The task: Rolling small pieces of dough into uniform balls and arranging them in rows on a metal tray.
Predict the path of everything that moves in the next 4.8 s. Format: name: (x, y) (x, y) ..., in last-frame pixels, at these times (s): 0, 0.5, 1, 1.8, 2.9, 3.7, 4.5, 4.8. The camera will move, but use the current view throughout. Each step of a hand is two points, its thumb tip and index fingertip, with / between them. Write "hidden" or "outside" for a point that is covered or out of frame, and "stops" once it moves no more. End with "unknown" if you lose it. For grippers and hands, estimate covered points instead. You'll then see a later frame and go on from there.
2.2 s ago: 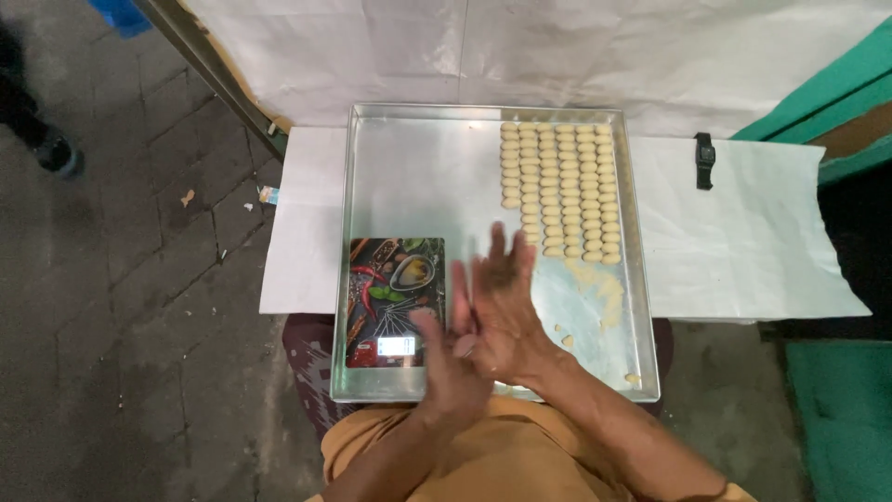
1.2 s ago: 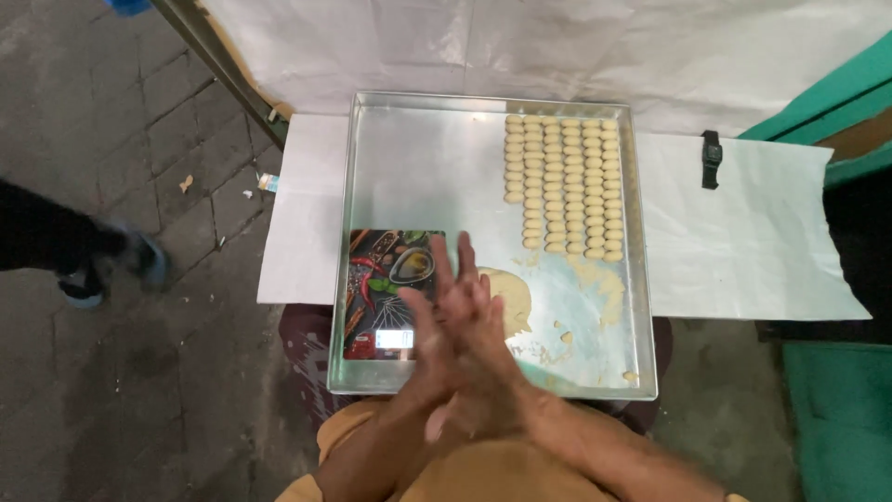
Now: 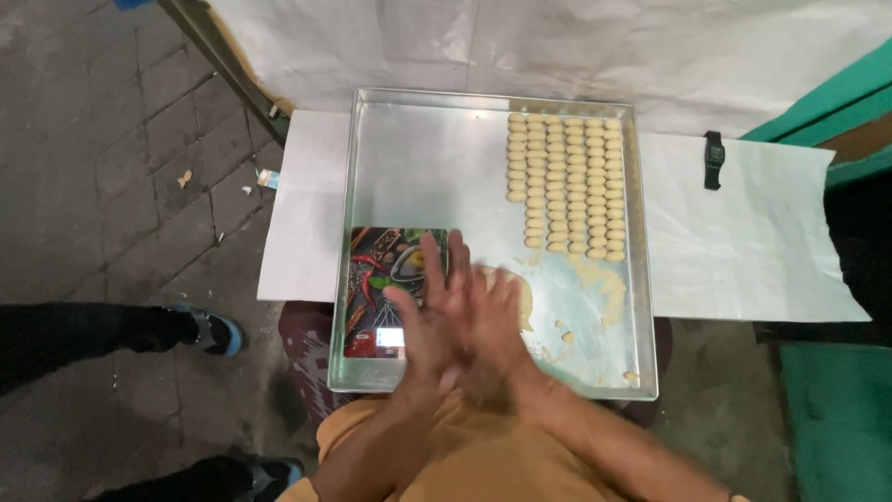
small dough piece: hidden hidden hidden hidden (480, 322) (513, 207) stops
left hand: (392, 293)/(435, 238) (401, 296)/(444, 240) (422, 376)/(424, 300) (391, 292)/(443, 238) (404, 277)/(453, 246) (329, 326)/(359, 284) (373, 317)/(405, 284) (515, 326)/(518, 294)
right hand: (442, 344)/(462, 250) (429, 417)/(438, 294) (426, 310)/(444, 246) (422, 398)/(406, 322) (485, 327)/(489, 284) (522, 215)/(524, 205) (520, 306)/(519, 284) (520, 307)/(522, 289)

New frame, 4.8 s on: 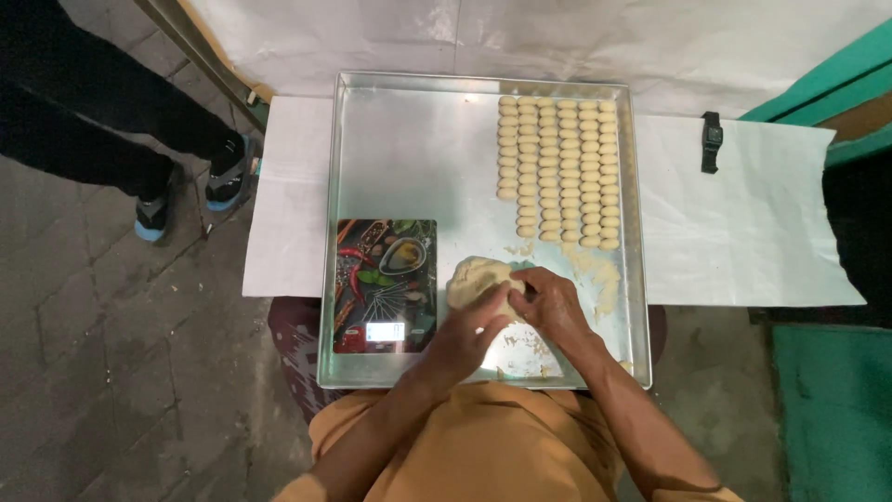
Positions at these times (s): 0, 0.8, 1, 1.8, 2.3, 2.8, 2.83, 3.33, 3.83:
small dough piece: hidden (536, 318) (499, 326) (371, 278) (371, 278) (371, 278) (371, 278) (381, 275) (494, 323)
left hand: (506, 317)/(509, 283) (536, 342)/(540, 297) (506, 336)/(510, 308) (349, 268)/(347, 247) (351, 272)/(350, 254) (358, 272)/(357, 255) (358, 272)/(357, 255) (391, 282)/(386, 270) (472, 325)/(473, 296)
right hand: (511, 295)/(514, 277) (543, 317)/(540, 299) (512, 320)/(507, 319) (545, 308)/(535, 304) (546, 306)/(537, 302) (547, 305)/(539, 302) (547, 305)/(539, 302) (536, 304)/(527, 301) (491, 322)/(483, 304)

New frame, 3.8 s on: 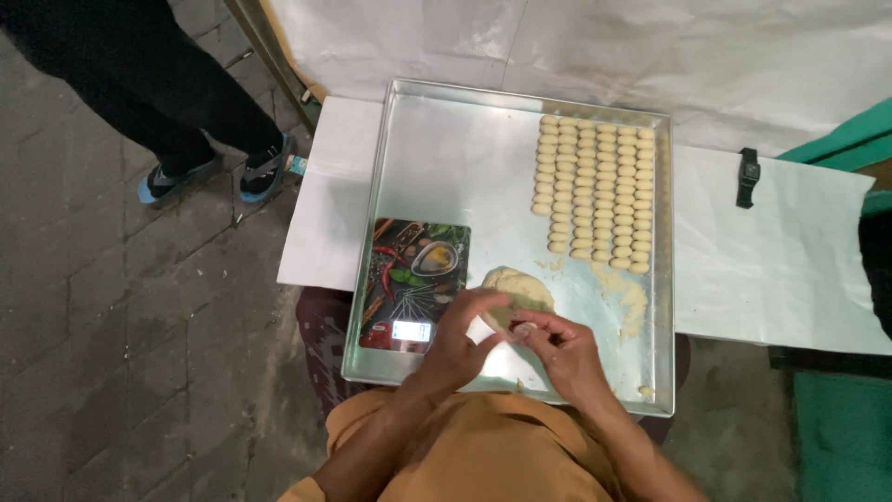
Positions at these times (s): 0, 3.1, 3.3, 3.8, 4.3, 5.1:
left hand: (504, 329)/(506, 301) (441, 297)/(531, 243) (442, 293)/(477, 247) (460, 343)/(483, 278) (481, 337)/(501, 297) (452, 388)/(478, 308)
right hand: (519, 329)/(513, 311) (460, 327)/(520, 260) (469, 375)/(469, 263) (455, 311)/(475, 248) (457, 385)/(469, 347) (461, 379)/(482, 262)

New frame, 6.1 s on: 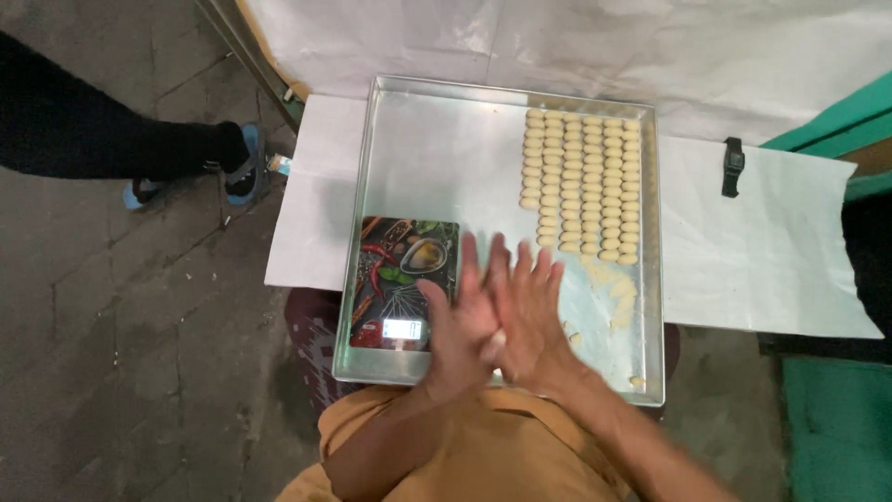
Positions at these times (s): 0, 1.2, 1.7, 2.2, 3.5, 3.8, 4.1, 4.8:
small dough piece: (499, 339) hidden hidden hidden hidden hidden hidden (517, 333)
left hand: (415, 288)/(468, 241) (460, 356)/(460, 311) (445, 305)/(498, 260) (438, 291)/(493, 252) (434, 293)/(485, 247) (427, 343)/(478, 268) (426, 312)/(457, 248) (469, 282)/(493, 261)
right hand: (481, 350)/(491, 265) (447, 289)/(451, 251) (589, 281)/(587, 201) (482, 305)/(499, 233) (479, 323)/(506, 246) (477, 325)/(494, 246) (471, 331)/(477, 248) (583, 276)/(570, 215)

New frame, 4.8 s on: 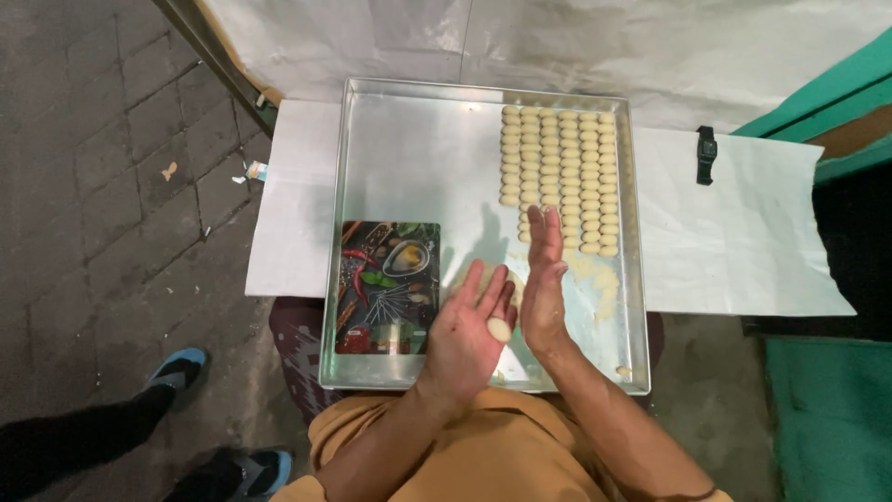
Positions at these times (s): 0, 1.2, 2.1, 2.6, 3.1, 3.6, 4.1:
small dough piece: (499, 329) (504, 214) stops
small dough piece: hidden hidden hidden (525, 307) (543, 326) (406, 272) (383, 271)
left hand: (451, 281)/(475, 259) (384, 299)/(392, 272) (466, 310)/(477, 298) (510, 321)/(517, 295) (532, 349)/(532, 304) (404, 285)/(405, 270) (379, 262)/(381, 245)
right hand: (560, 269)/(547, 210) (514, 221)/(512, 214) (511, 303)/(507, 282) (525, 313)/(523, 302) (556, 323)/(559, 315) (508, 323)/(501, 316) (521, 320)/(512, 315)

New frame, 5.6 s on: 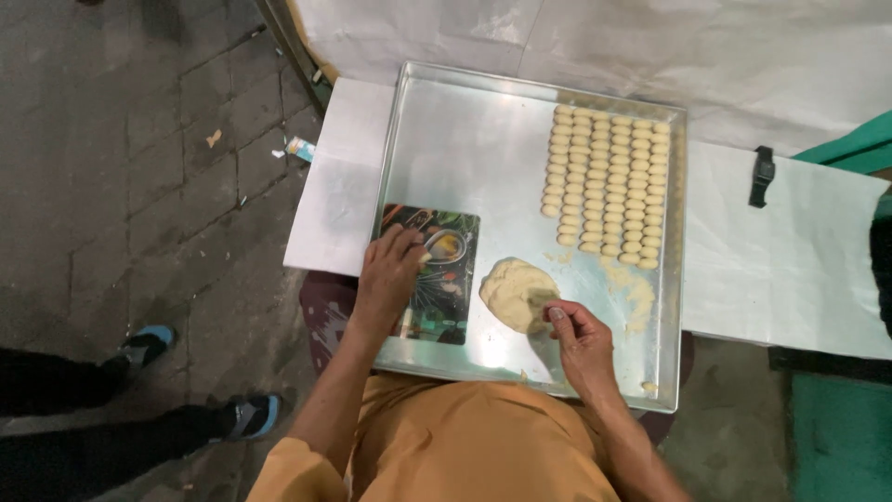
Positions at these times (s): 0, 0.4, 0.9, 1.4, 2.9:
small dough piece: (424, 258) (504, 324) hidden hidden hidden
left hand: (427, 265)/(427, 248) (520, 333)/(508, 317) (521, 315)/(538, 257) (494, 356)/(530, 271) (471, 381)/(510, 281)
right hand: (556, 310)/(546, 304) (512, 319)/(508, 303) (540, 292)/(553, 232) (529, 372)/(548, 251) (517, 382)/(546, 266)

